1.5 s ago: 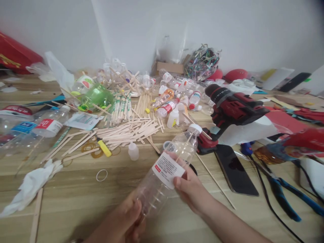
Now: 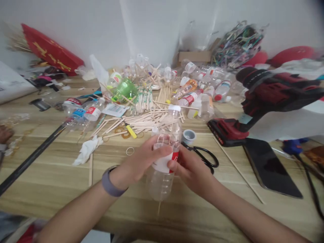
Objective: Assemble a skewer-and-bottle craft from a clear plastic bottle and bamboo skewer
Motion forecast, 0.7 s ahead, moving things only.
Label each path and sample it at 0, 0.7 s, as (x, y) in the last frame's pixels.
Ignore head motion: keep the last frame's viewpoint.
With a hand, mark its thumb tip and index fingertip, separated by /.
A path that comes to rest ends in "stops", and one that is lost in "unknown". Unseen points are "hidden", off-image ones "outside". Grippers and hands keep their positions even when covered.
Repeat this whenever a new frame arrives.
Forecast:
clear plastic bottle with red-and-white label, skewer propeller and pull string: (165, 157) (143, 166)
left hand: (173, 147)/(173, 141) (133, 139)/(162, 145)
right hand: (164, 162)/(161, 152) (165, 153)/(169, 168)

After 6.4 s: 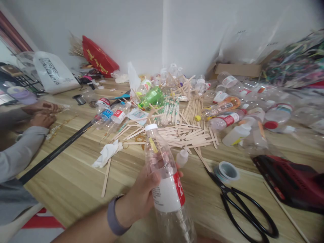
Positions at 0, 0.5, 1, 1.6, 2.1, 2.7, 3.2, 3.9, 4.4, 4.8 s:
clear plastic bottle with red-and-white label, skewer propeller and pull string: (167, 187) (168, 188) (167, 190) (156, 185) (139, 173) (124, 166) (167, 203) (172, 212) (161, 200) (148, 178)
left hand: (158, 173)/(170, 159) (160, 173)/(170, 159) (166, 171)/(176, 163) (164, 161)/(171, 164) (147, 150)/(154, 156) (128, 142)/(141, 144) (177, 174)/(187, 171) (188, 186)/(193, 183) (171, 174)/(180, 171) (152, 152)/(164, 159)

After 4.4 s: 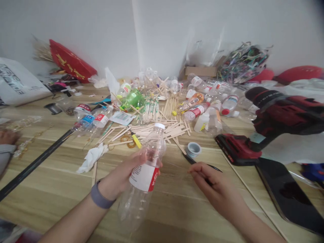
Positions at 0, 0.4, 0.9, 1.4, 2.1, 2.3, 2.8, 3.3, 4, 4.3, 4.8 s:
clear plastic bottle with red-and-white label, skewer propeller and pull string: (143, 178) (131, 164) (142, 173) (146, 181) (142, 175) (141, 174) (136, 172) (145, 182) (141, 182) (128, 168) (139, 182)
left hand: (147, 155)/(158, 155) (133, 143)/(144, 148) (145, 152)/(155, 153) (152, 160)/(161, 157) (147, 153)/(156, 156) (145, 152)/(155, 154) (136, 149)/(149, 150) (148, 163)/(161, 163) (146, 162)/(158, 157) (127, 147)/(145, 147) (142, 161)/(157, 159)
right hand: (192, 172)/(190, 177) (213, 160)/(212, 162) (192, 170)/(189, 175) (170, 170)/(165, 175) (191, 169)/(190, 174) (202, 162)/(200, 167) (202, 159)/(202, 165) (179, 177)/(175, 183) (188, 173)/(186, 180) (206, 157)/(207, 161) (180, 175)/(178, 183)

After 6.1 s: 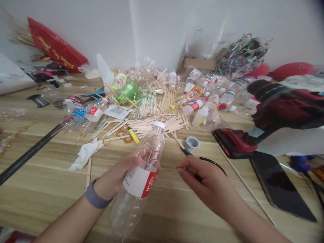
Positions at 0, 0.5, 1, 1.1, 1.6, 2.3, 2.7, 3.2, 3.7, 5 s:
clear plastic bottle with red-and-white label, skewer propeller and pull string: (139, 181) (141, 184) (129, 172) (129, 172) (138, 181) (134, 179) (131, 178) (137, 184) (139, 186) (139, 186)
left hand: (144, 158)/(158, 158) (150, 163)/(160, 157) (128, 147)/(147, 149) (128, 148)/(146, 149) (142, 160)/(158, 157) (136, 157)/(152, 153) (130, 154)/(151, 152) (140, 161)/(156, 157) (145, 164)/(159, 158) (145, 163)/(159, 158)
right hand: (180, 168)/(181, 178) (170, 170)/(169, 179) (208, 165)/(210, 174) (210, 164)/(212, 173) (174, 172)/(176, 184) (200, 167)/(200, 174) (210, 164)/(214, 171) (175, 168)/(177, 179) (175, 171)/(175, 182) (172, 168)/(173, 179)

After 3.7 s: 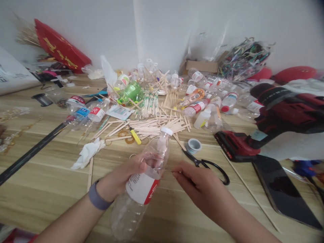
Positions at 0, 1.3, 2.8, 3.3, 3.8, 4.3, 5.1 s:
clear plastic bottle with red-and-white label, skewer propeller and pull string: (141, 186) (142, 187) hidden (146, 182) (149, 178) (143, 182) (140, 182)
right hand: (177, 173)/(177, 184) (175, 170)/(175, 181) (186, 121)/(182, 127) (177, 127)/(181, 133) (177, 129)/(179, 135) (174, 134)/(173, 141) (171, 188)/(184, 201)

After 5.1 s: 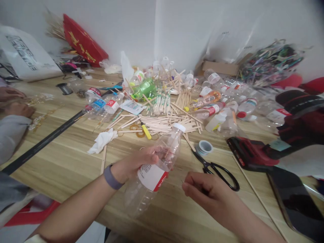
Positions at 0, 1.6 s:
clear plastic bottle with red-and-white label, skewer propeller and pull string: (153, 171) (147, 177)
left hand: (160, 159)/(170, 157) (140, 151)/(173, 162)
right hand: (181, 183)/(193, 197) (203, 222)/(213, 233)

